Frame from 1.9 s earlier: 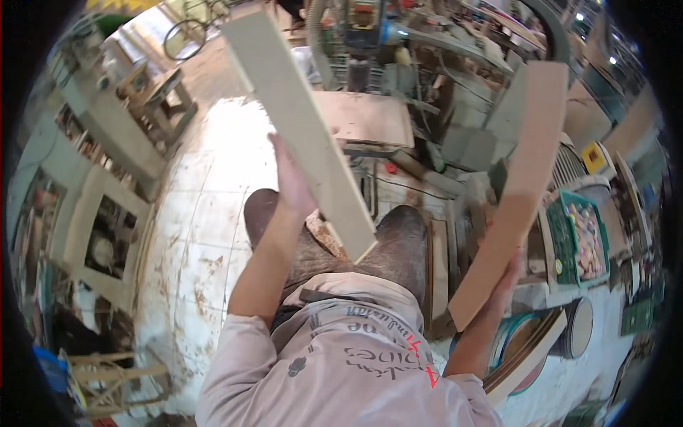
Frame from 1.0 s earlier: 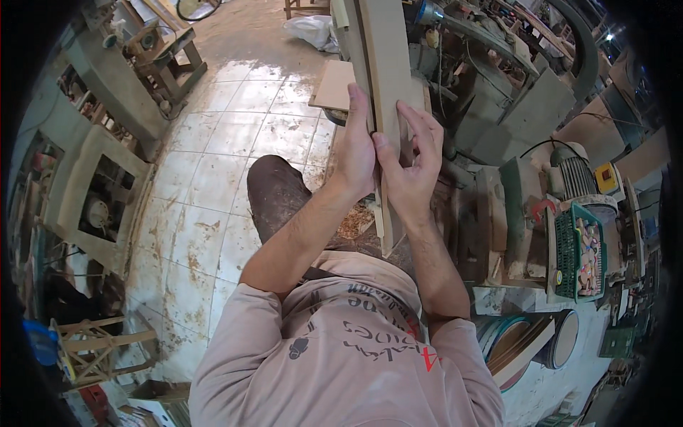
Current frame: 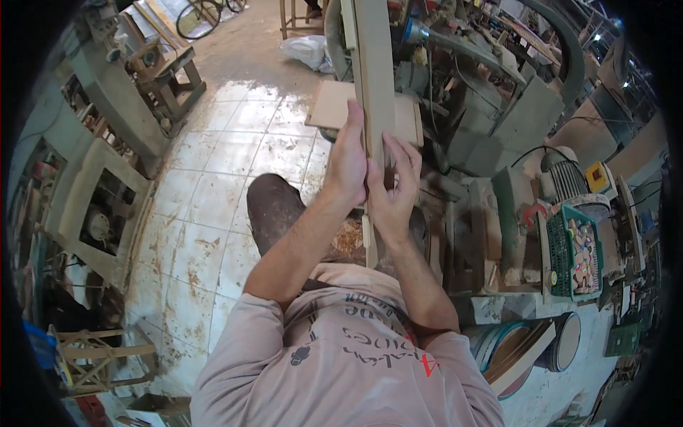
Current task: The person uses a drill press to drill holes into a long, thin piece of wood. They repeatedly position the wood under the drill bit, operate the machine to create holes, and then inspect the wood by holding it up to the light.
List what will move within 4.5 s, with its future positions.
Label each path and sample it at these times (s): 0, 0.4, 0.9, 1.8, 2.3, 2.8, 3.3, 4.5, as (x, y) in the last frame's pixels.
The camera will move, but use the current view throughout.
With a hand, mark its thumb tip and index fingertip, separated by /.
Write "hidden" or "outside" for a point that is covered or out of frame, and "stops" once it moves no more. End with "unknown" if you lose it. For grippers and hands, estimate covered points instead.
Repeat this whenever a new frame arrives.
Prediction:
wooden drilling template with edge strips: (361, 101) (360, 93) (346, 100) (402, 156) (384, 156) (355, 153) (330, 157) (301, 163)
long curved wooden slat: (379, 112) (378, 110) (368, 112) (413, 159) (399, 156) (375, 149) (329, 139) (294, 169)
left hand: (343, 103)/(384, 108) (343, 110)/(387, 118) (346, 119)/(386, 124) (379, 198)/(382, 187) (372, 189)/(375, 177) (360, 187)/(360, 180) (335, 173)/(341, 164) (241, 128)/(255, 109)
right hand: (368, 165)/(386, 137) (368, 174)/(383, 145) (364, 176)/(376, 147) (488, 87)/(461, 112) (558, 98)/(545, 92) (607, 236)/(612, 158) (500, 119)/(500, 63) (588, 302)/(627, 203)

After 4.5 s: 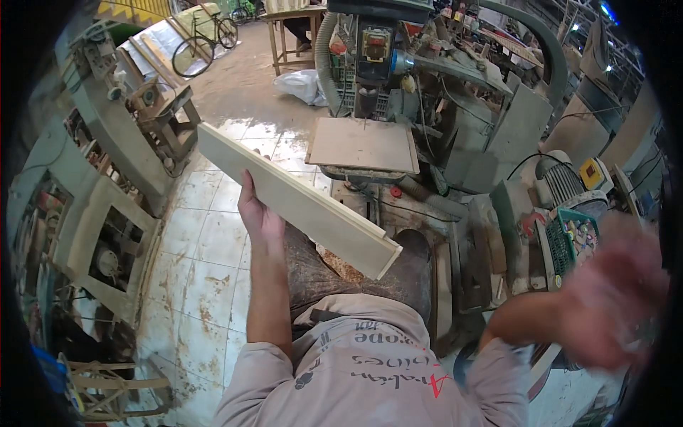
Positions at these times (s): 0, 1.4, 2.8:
wooden drilling template with edge strips: (304, 203) (299, 205) (320, 230)
left hand: (245, 173)/(257, 154) (267, 192)/(270, 191) (304, 226)/(306, 220)
right hand: (574, 301)/(603, 204) (400, 233)/(395, 215) (353, 197)/(343, 210)

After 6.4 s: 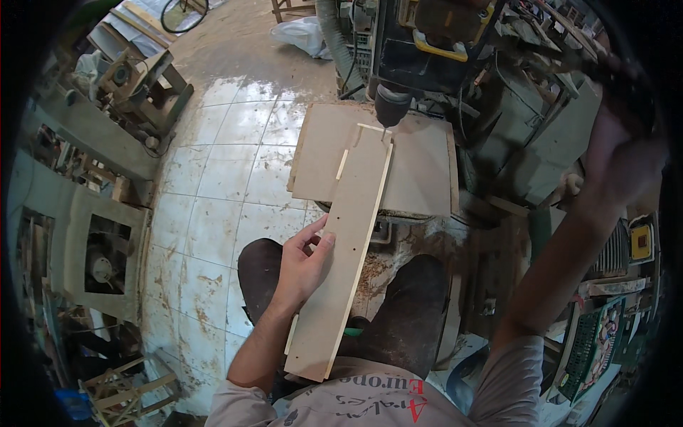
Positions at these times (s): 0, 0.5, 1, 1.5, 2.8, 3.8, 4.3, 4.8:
wooden drilling template with edge strips: (345, 251) (344, 251) (346, 251) (372, 238) (374, 186) (370, 159) (375, 155) (378, 154)
drill press feed lever with black grip: (624, 94) (562, 187) (621, 90) hidden hidden outside (585, 10) hidden
left hand: (331, 238)/(326, 217) (332, 238)/(328, 216) (335, 235)/(330, 216) (356, 221)/(346, 220) (375, 202)/(367, 208) (364, 176)/(355, 146) (373, 172)/(363, 144) (372, 171)/(366, 145)

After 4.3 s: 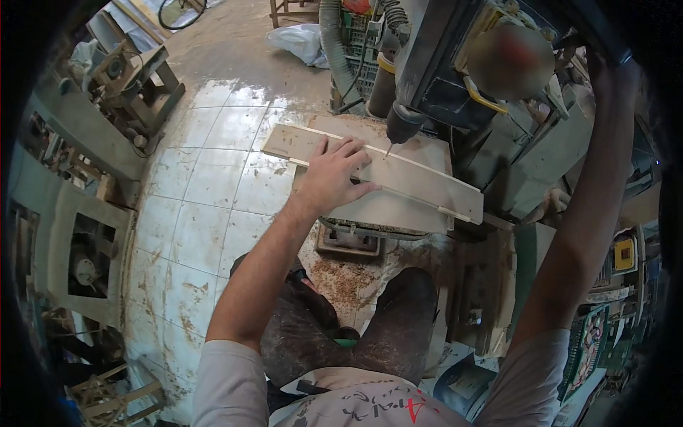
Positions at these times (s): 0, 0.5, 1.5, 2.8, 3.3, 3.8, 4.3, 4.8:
wooden drilling template with edge strips: (376, 172) (378, 171) (376, 171) (386, 163) (393, 158) stops
drill press feed lever with black grip: (591, 47) (616, 68) (620, 136) hidden hidden hidden (624, 93) (566, 207)
left hand: (372, 188)/(364, 160) (372, 187)/(366, 161) (372, 187)/(365, 159) (367, 178)/(365, 150) (378, 172)/(375, 145) stops

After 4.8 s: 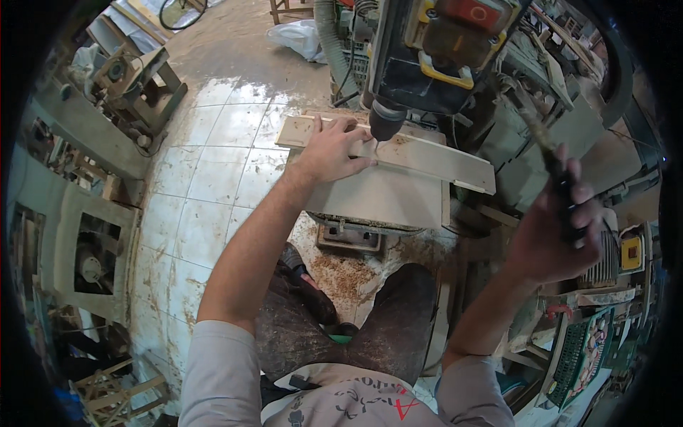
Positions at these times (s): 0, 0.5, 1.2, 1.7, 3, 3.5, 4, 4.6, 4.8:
wooden drilling template with edge strips: (386, 152) (386, 150) (330, 171) (305, 183) (281, 201) stops
drill press feed lever with black grip: (566, 201) (623, 127) (578, 14) (574, 14) hidden hidden (625, 85) (538, 209) (541, 208)
left hand: (368, 164)/(364, 139) (372, 164)/(369, 138) (327, 195)/(322, 160) (338, 193)/(334, 172) (335, 186)/(335, 160) stops
right hand: (594, 230)/(576, 226) (652, 132)/(634, 126) unknown

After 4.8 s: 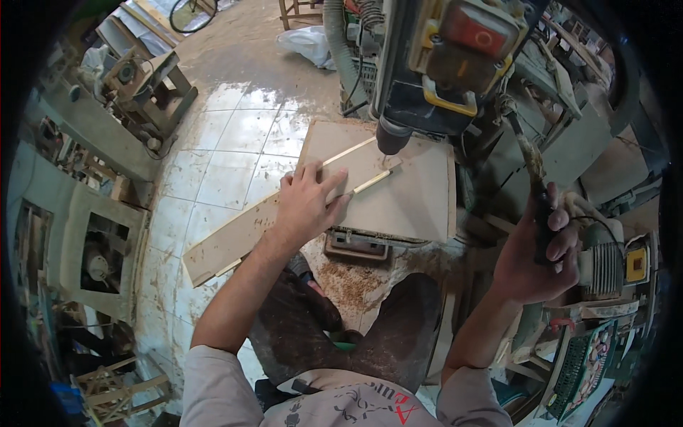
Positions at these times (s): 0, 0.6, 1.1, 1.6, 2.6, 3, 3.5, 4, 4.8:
wooden drilling template with edge strips: (292, 209) (281, 208) (374, 264) (348, 369) (218, 309) (232, 311) (232, 305) (232, 298) (241, 305)
long curved wooden slat: hidden hidden hidden (363, 318) (473, 350) (485, 355) (459, 343) (450, 346) (450, 346)
left hand: (344, 201)/(342, 174) (341, 205)/(340, 180) (386, 296)/(390, 244) (390, 351)/(384, 270) (139, 273)/(154, 222) (130, 275)/(148, 220) unknown
right hand: (576, 255)/(552, 258) (556, 85)/(558, 70) (483, 222)/(487, 174) (430, 292)/(447, 238) (575, 351)/(591, 313) (506, 382)/(515, 376) (459, 378)/(465, 378) (433, 376)/(444, 374) (506, 424)/outside

